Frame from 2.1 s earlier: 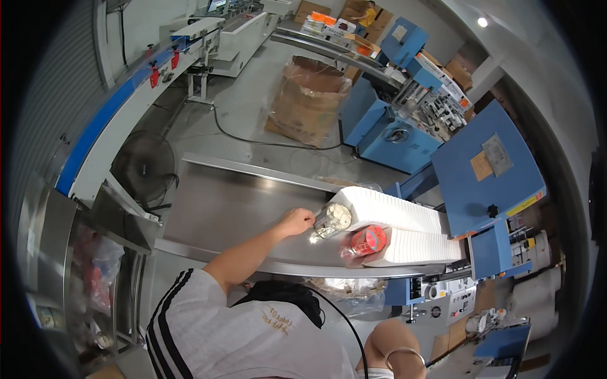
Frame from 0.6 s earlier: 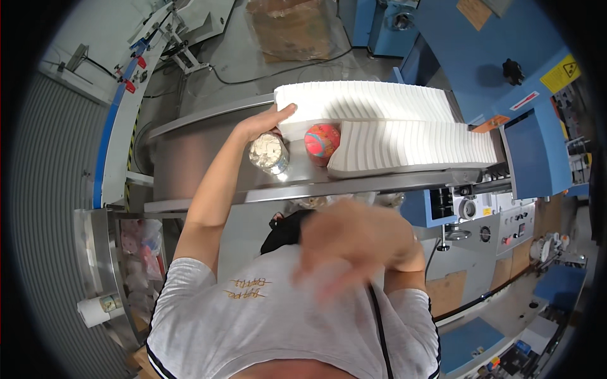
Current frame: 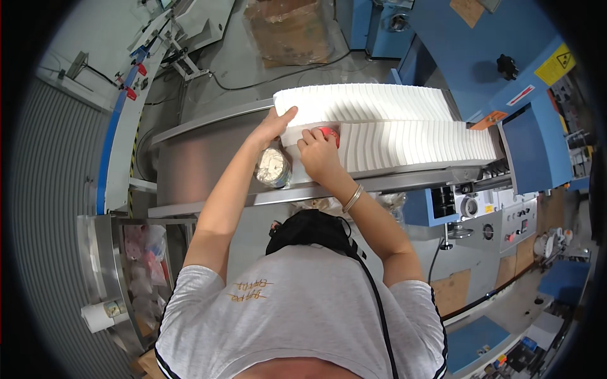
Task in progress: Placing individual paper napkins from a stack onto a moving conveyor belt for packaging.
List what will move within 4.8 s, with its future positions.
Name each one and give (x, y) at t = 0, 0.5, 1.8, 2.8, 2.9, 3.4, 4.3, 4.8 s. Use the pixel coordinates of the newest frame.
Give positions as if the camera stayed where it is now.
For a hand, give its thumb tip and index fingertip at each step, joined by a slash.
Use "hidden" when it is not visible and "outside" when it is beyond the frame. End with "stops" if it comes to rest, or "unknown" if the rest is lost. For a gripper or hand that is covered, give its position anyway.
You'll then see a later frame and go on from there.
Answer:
long stack of white napkins: (358, 104) (359, 105) (360, 107) (359, 109) (355, 108) (353, 111) (350, 111) (277, 124)
jar with red patterned lid: (325, 139) (321, 146) (318, 150) stops
left hand: (297, 108)/(287, 108) (290, 106)/(285, 109) (303, 104)/(292, 103) (298, 107)/(290, 105) (298, 107)/(288, 106) (300, 107)/(288, 107) (300, 109)/(293, 107) (225, 125)/(227, 123)
right hand: (306, 153)/(304, 147) (303, 174)/(297, 155) (438, 95)/(439, 97) (436, 94)/(436, 95) (436, 93)/(437, 94) (430, 96)/(432, 97) (407, 96)/(422, 105) (337, 101)/(356, 109)

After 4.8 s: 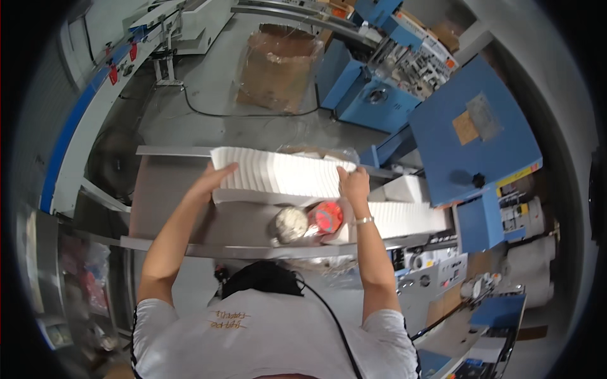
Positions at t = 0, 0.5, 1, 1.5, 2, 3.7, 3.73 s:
long stack of white napkins: (280, 176) (220, 179) (233, 182) (239, 181) (238, 180) (217, 192) (217, 192)
clear jar of white stones: (290, 225) (290, 225) (290, 225) (293, 221) (381, 188) (377, 194) (377, 194)
left hand: (237, 165)/(228, 159) (155, 168)/(159, 166) (180, 166)/(174, 160) (170, 167)/(170, 163) (164, 167)/(166, 164) (181, 185)/(175, 178) (180, 186)/(175, 179)
right hand: (338, 170)/(348, 179) (288, 168)/(303, 175) (293, 190)/(319, 182) (280, 228)/(300, 200) (373, 185)/(389, 174) (274, 206)/(279, 194) (274, 207)/(279, 194)

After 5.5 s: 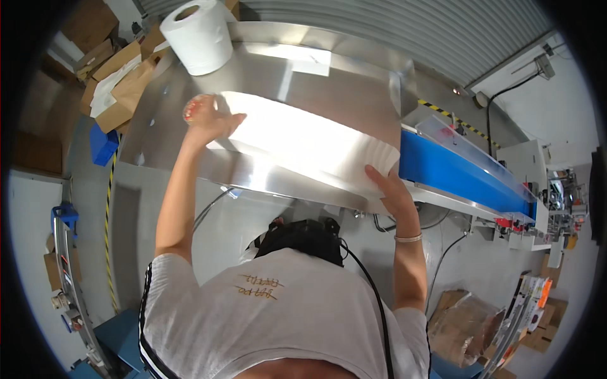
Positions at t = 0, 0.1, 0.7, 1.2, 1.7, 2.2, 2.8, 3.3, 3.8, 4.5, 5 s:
long stack of white napkins: (303, 142) (304, 143) (266, 136) stops
small white napkin bundle: hidden hidden hidden (511, 181) (508, 185) (487, 183) (461, 172) (536, 202) stops
small white napkin bundle: hidden hidden hidden hidden hidden hidden hidden (381, 160) (416, 165) (485, 187) (485, 187)
small white napkin bundle: hidden hidden hidden hidden hidden hidden hidden hidden hidden (433, 171) (529, 201)
left hand: (243, 117)/(228, 105) (269, 116)/(242, 90) (376, 182)/(385, 161) (371, 183)/(386, 166) (370, 186)/(388, 169) (376, 183)/(383, 167) (368, 180)/(375, 159) (363, 185)/(375, 165) (361, 176)/(365, 157) (359, 174)/(361, 154) (356, 179)/(366, 166)
right hand: (370, 167)/(369, 157) (384, 173)/(382, 164) (393, 164)/(388, 154) (387, 169)/(386, 151) (386, 171)/(384, 156) (388, 174)/(390, 163) (427, 154)/(421, 152) (414, 165)/(423, 145) (422, 155)/(420, 155) (402, 155)/(398, 153) (379, 171)/(380, 144)

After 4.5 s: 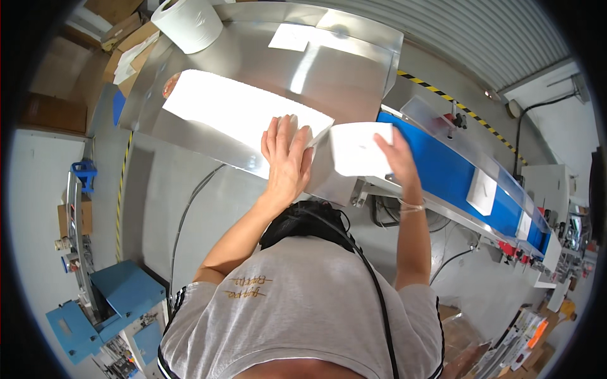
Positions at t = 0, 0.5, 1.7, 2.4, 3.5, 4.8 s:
small white napkin bundle: (361, 149) (516, 223) (516, 223) (516, 223) hidden hidden
small white napkin bundle: hidden (330, 143) (475, 185) (475, 185) (475, 185) hidden
small white napkin bundle: hidden hidden (405, 145) (476, 186) (476, 186) hidden
small white napkin bundle: hidden hidden hidden (377, 136) (490, 197) (490, 197)
small white napkin bundle: hidden hidden hidden hidden (306, 123) (533, 231)
left hand: (308, 151)/(308, 128) (306, 156)/(315, 142) (289, 143)/(292, 126) (283, 143)/(284, 125) (277, 142)/(284, 127) (263, 134)/(262, 116)
right hand: (376, 136)/(376, 133) (343, 151)/(346, 120) (415, 139)/(419, 141) (391, 131)/(396, 134) (375, 137)/(389, 117) (377, 128)/(380, 127)

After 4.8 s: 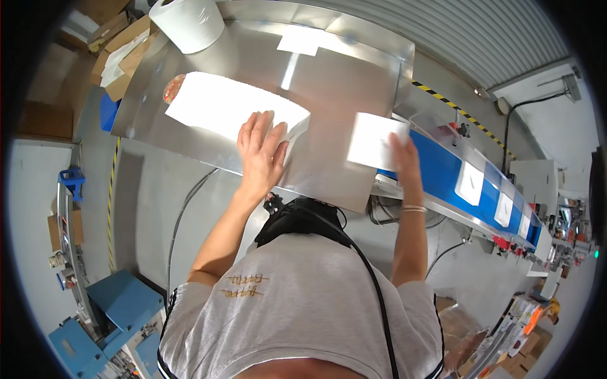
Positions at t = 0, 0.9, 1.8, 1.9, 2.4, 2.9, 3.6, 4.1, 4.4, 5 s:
small white napkin bundle: (377, 142) (515, 225) (515, 225) (515, 225) (515, 225) (515, 225) hidden hidden hidden hidden
small white napkin bundle: hidden (396, 146) (498, 221) (498, 221) (498, 221) (498, 221) (498, 221) hidden hidden hidden
small white napkin bundle: hidden hidden (400, 148) (417, 154) (492, 228) (492, 228) (492, 228) (492, 228) (492, 228) hidden
small white napkin bundle: hidden hidden hidden hidden (282, 129) (417, 152) (490, 213) stops
small white napkin bundle: hidden hidden hidden hidden hidden (214, 114) (396, 142) (419, 178) stops
small white napkin bundle: hidden hidden hidden hidden hidden hidden hidden (219, 125) (336, 132) (413, 170)
left hand: (283, 145)/(283, 126) (274, 140)/(275, 121) (269, 136)/(271, 117) (270, 136)/(274, 119) (271, 136)/(272, 115) (261, 134)/(268, 119) (256, 129)/(257, 112) (261, 132)/(266, 116) (250, 124)/(251, 106) (252, 125)/(260, 109)
right hand: (389, 137)/(390, 135) (408, 142)/(409, 142) (411, 142)/(415, 143) (428, 149)/(439, 151) (308, 131)/(309, 112) (421, 148)/(439, 144) (411, 137)/(417, 139) (291, 123)/(293, 101) (366, 125)/(367, 122) (284, 119)/(288, 98)

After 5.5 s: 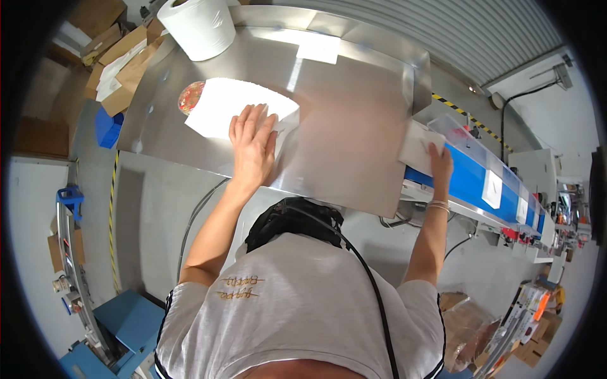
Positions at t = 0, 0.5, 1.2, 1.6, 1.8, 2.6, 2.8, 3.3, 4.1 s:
small white napkin bundle: (421, 148) (510, 202) (510, 202) (510, 202) (510, 202) hidden hidden hidden hidden
small white napkin bundle: hidden (325, 136) (527, 214) (527, 214) (527, 214) (527, 214) (527, 214) (527, 214) hidden
small white napkin bundle: hidden hidden (277, 112) (333, 130) (412, 144) (490, 185) stops
small white napkin bundle: hidden hidden hidden hidden hidden (336, 126) (393, 137) (460, 170) (460, 170)
small white napkin bundle: hidden hidden hidden hidden hidden hidden hidden (274, 114) (449, 159)
left hand: (271, 134)/(274, 117) (279, 136)/(281, 116) (266, 132)/(273, 116) (257, 128)/(254, 107) (256, 128)/(258, 109) (248, 125)/(247, 103) (246, 127)/(247, 106) (252, 129)/(260, 115) (245, 123)/(250, 105)
right hand: (427, 145)/(438, 147) (304, 127)/(306, 108) (394, 129)/(408, 117) (346, 120)/(349, 111) (423, 144)/(425, 134) (353, 120)/(354, 116) (404, 133)/(404, 133) (303, 125)/(305, 100) (427, 141)/(447, 139)

